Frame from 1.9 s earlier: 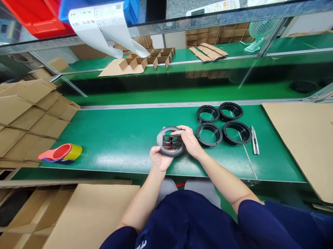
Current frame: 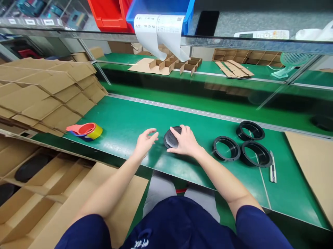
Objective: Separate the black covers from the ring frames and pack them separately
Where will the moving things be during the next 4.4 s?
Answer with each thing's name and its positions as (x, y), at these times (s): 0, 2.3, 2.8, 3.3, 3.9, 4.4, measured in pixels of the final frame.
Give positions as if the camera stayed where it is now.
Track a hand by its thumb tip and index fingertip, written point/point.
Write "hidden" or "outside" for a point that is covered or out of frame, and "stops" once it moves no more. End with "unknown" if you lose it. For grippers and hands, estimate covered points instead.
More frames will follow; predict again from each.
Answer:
right hand: (167, 151)/(171, 127) (172, 157)/(173, 155) (173, 151)/(175, 146) (238, 162)/(238, 154) unknown

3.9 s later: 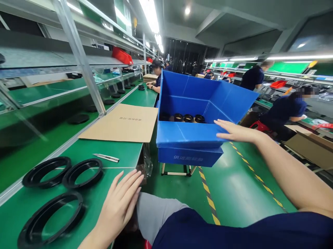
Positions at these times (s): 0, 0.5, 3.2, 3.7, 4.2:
bunch of black ring frames: hidden (196, 116) (196, 116) (196, 116) (200, 129)
blue plastic box flap: (190, 133) (197, 141) (197, 139) (197, 136) (190, 132)
left hand: (135, 190)/(145, 177) (174, 135)/(177, 121) (144, 200)/(149, 182) (176, 136)/(173, 117) (170, 135)/(175, 124)
right hand: (215, 138)/(211, 124) (199, 153)/(201, 137) unknown

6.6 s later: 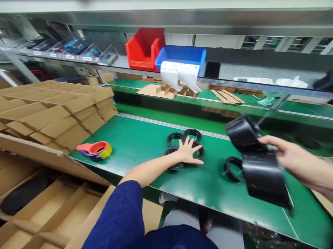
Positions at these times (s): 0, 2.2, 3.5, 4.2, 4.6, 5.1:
round black vent cover: hidden (275, 108) (214, 189) (197, 174) (199, 171) (200, 168)
bunch of black ring frames: (185, 147) (171, 137) stops
bunch of black ring frames: (258, 163) (207, 154) stops
left hand: (204, 166)/(201, 146) (206, 181)/(215, 183) (190, 179)/(194, 171) (170, 165)/(179, 158) (178, 163)/(186, 158) (174, 160)/(184, 154)
right hand: (242, 153)/(239, 144) (248, 117)/(248, 119) (211, 178)/(209, 171) (190, 168)/(187, 159) (197, 166)/(186, 169) (203, 163)/(190, 159)

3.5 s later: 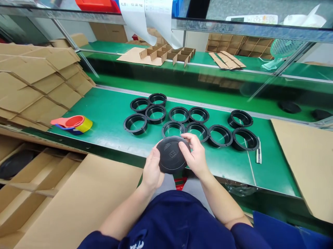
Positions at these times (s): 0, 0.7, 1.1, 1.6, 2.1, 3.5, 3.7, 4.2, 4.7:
round black vent cover: (172, 154) (156, 143) (162, 142) (161, 140) (148, 144) (131, 133) (132, 133) (85, 174) (110, 164)
black ring frame: (136, 124) (136, 124) (136, 124) (136, 124) (136, 124) hidden (137, 138) (103, 164) hidden
left hand: (155, 146)/(166, 140) (141, 135)/(154, 129) (150, 134)/(162, 128) (147, 131)/(161, 125) (137, 133)/(153, 133) (148, 134)/(140, 121) (143, 144)/(139, 122) (106, 179)/(87, 150) (127, 169)/(108, 149)
right hand: (180, 145)/(181, 139) (163, 137)/(162, 129) (170, 135)/(161, 139) (176, 132)/(165, 129) (147, 164)/(141, 136) (151, 136)/(145, 131) (147, 138)/(141, 140) (139, 148)/(136, 151) (117, 153)/(110, 147)

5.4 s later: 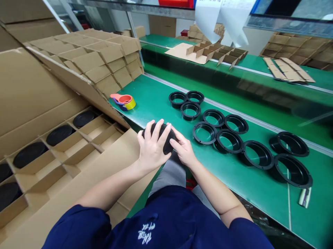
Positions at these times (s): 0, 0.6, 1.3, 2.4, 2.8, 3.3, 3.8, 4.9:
round black vent cover: (161, 138) (234, 129) (264, 131) (256, 133) stops
black ring frame: hidden (221, 142) (246, 141) (241, 144) stops
left hand: (168, 146)/(170, 125) (236, 127)/(230, 112) (265, 131)/(260, 115) (257, 133)/(254, 117) (256, 133)/(253, 117) (256, 133)/(254, 117) (256, 133)/(254, 117) (255, 131)/(251, 116)
right hand: (170, 141)/(168, 125) (264, 115)/(247, 112) (283, 126)/(277, 120) (272, 125)/(268, 123) (270, 124)/(267, 123) (271, 125)/(268, 123) (271, 125)/(268, 123) (275, 122)/(266, 121)

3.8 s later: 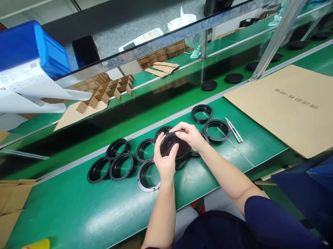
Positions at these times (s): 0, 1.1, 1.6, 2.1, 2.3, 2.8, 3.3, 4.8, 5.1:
round black vent cover: (175, 147) (174, 146) (175, 146) (175, 147) (174, 146) (173, 146) (174, 148) (171, 145) (168, 145)
left hand: (177, 145)/(163, 136) (175, 144)/(162, 135) (177, 144)/(164, 135) (178, 144)/(165, 135) (176, 144)/(163, 135) (175, 144)/(162, 135) (175, 143)/(163, 135) (173, 143)/(160, 135) (163, 142)/(154, 136)
right hand: (175, 134)/(173, 133) (172, 134)/(171, 133) (179, 121)/(175, 131) (174, 128)/(176, 134) (177, 124)/(172, 132) (173, 134)/(172, 133) (173, 134)/(171, 133) (172, 131)/(167, 132) (174, 129)/(167, 128)

